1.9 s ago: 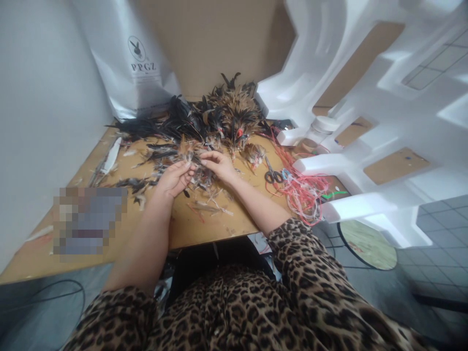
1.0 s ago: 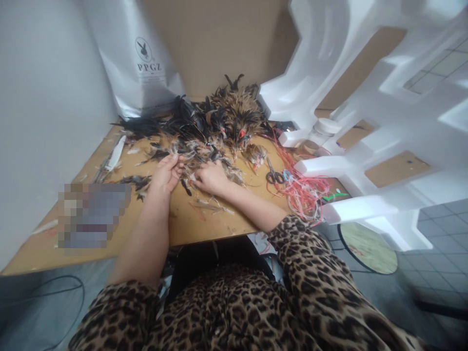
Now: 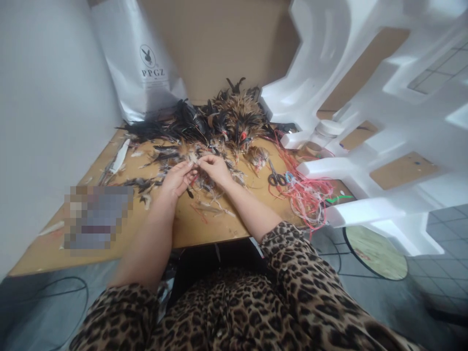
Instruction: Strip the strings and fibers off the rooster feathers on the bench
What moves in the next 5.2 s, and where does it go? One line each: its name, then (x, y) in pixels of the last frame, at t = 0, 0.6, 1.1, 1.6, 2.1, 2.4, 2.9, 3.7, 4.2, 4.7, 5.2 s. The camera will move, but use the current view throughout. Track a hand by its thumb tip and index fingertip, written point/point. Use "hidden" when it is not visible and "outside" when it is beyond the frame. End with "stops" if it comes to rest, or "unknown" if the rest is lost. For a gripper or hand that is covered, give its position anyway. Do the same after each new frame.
bunch of brown rooster feathers: (188, 156) (192, 156) (193, 156) (177, 152) (173, 151) (173, 150) (176, 152) (190, 155) (189, 156) (193, 157) (185, 152)
left hand: (195, 164)/(193, 164) (198, 166)/(196, 166) (198, 167)/(198, 166) (185, 160)/(184, 161) (181, 158)/(181, 159) (181, 158)/(180, 158) (184, 160)/(183, 161) (195, 166)/(196, 165) (194, 166)/(192, 167) (197, 168)/(197, 167) (191, 163)/(190, 165)
right hand: (198, 162)/(198, 164) (197, 163)/(200, 164) (196, 162)/(201, 163) (194, 170)/(194, 171) (188, 184)/(192, 182) (195, 179)/(195, 182) (194, 169)/(196, 171) (196, 163)/(198, 162) (195, 164)/(197, 161) (196, 162)/(199, 164) (204, 155)/(206, 159)

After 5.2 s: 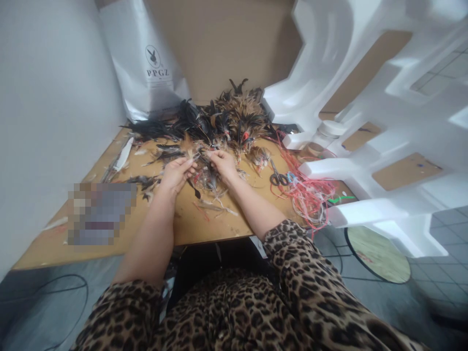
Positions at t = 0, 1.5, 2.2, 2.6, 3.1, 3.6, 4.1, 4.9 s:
bunch of brown rooster feathers: (188, 150) (196, 152) (201, 154) (202, 154) (194, 152) stops
left hand: (194, 161)/(193, 163) (198, 166)/(200, 164) (203, 169)/(204, 167) (204, 171)/(205, 168) (199, 165)/(199, 164) (199, 164)/(199, 163) (201, 165)/(201, 165) (198, 164)/(197, 164)
right hand: (207, 153)/(208, 157) (204, 153)/(207, 153) (206, 154)/(209, 156) (206, 155)/(209, 157) (211, 148)/(206, 159) (204, 155)/(206, 160) (200, 158)/(202, 163) (227, 136)/(211, 146)

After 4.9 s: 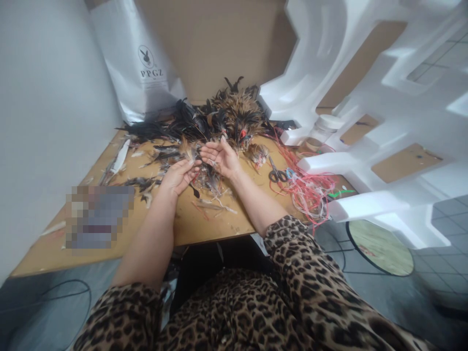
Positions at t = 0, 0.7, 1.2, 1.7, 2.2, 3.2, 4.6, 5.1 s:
bunch of brown rooster feathers: (189, 151) (199, 156) (188, 152) (190, 154) (182, 150) (191, 153) hidden (202, 159)
left hand: (195, 163)/(194, 163) (202, 170)/(203, 169) (194, 165)/(194, 164) (195, 166)/(195, 167) (191, 162)/(190, 162) (198, 164)/(197, 164) unknown
right hand: (224, 134)/(208, 145) (224, 136)/(199, 140) (200, 152)/(199, 158) (197, 166)/(198, 168) (199, 160)/(203, 161) (198, 159)/(199, 163) (164, 171)/(161, 173) (138, 187)/(138, 184)

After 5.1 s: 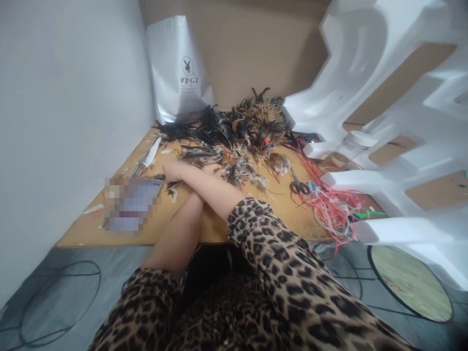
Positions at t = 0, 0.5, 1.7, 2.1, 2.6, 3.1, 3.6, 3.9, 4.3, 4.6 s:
bunch of brown rooster feathers: (227, 162) hidden (187, 133) (185, 139) (206, 149) stops
small clump of dark feathers: (170, 179) (191, 159) hidden hidden hidden hidden hidden hidden hidden hidden
right hand: (168, 181)/(168, 178) (198, 154)/(197, 158) (180, 188)/(177, 180) (229, 163)/(229, 165) (246, 160)/(241, 159) (238, 186)/(242, 184) (248, 177)/(247, 176) (253, 172)/(252, 171) (258, 161)/(259, 161) (247, 160)/(244, 159)

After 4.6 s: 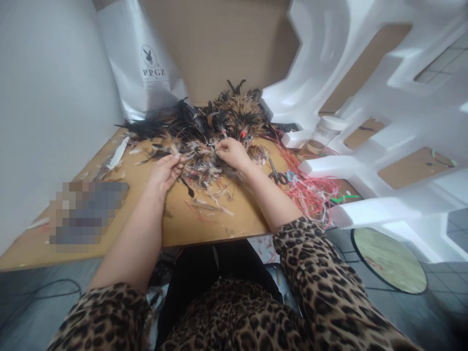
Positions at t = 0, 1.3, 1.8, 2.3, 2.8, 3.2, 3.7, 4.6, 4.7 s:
right hand: (219, 153)/(217, 152) (196, 148)/(191, 148) (189, 145)/(193, 152) (183, 147)/(193, 154) (184, 149)/(194, 155) (193, 149)/(194, 152) (201, 159)/(198, 161) (197, 145)/(195, 142) (194, 144)/(195, 143)

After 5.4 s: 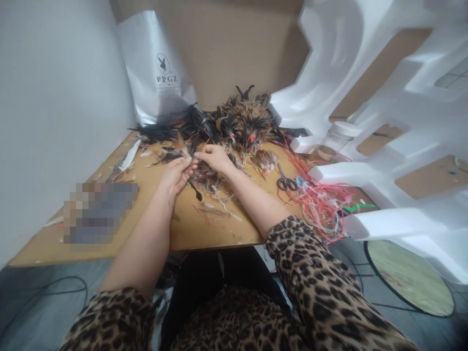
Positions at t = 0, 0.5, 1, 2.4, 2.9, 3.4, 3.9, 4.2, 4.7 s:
bunch of brown rooster feathers: (183, 149) (184, 149) (158, 142) (177, 149) (179, 148) (176, 149) (178, 149) stops
left hand: (193, 159)/(193, 160) (193, 159)/(192, 161) (171, 152)/(171, 153) (187, 160)/(187, 159) (189, 161)/(189, 160) (186, 158)/(184, 160) (188, 158)/(185, 162) (189, 159)/(186, 161) (190, 159)/(188, 160)
right hand: (194, 153)/(201, 159) (196, 153)/(198, 156) (204, 166)/(205, 168) (192, 151)/(193, 151) (188, 154)/(188, 154) (192, 153)/(194, 155) (189, 161)/(191, 160) (189, 157)/(190, 157) (191, 154)/(192, 155)

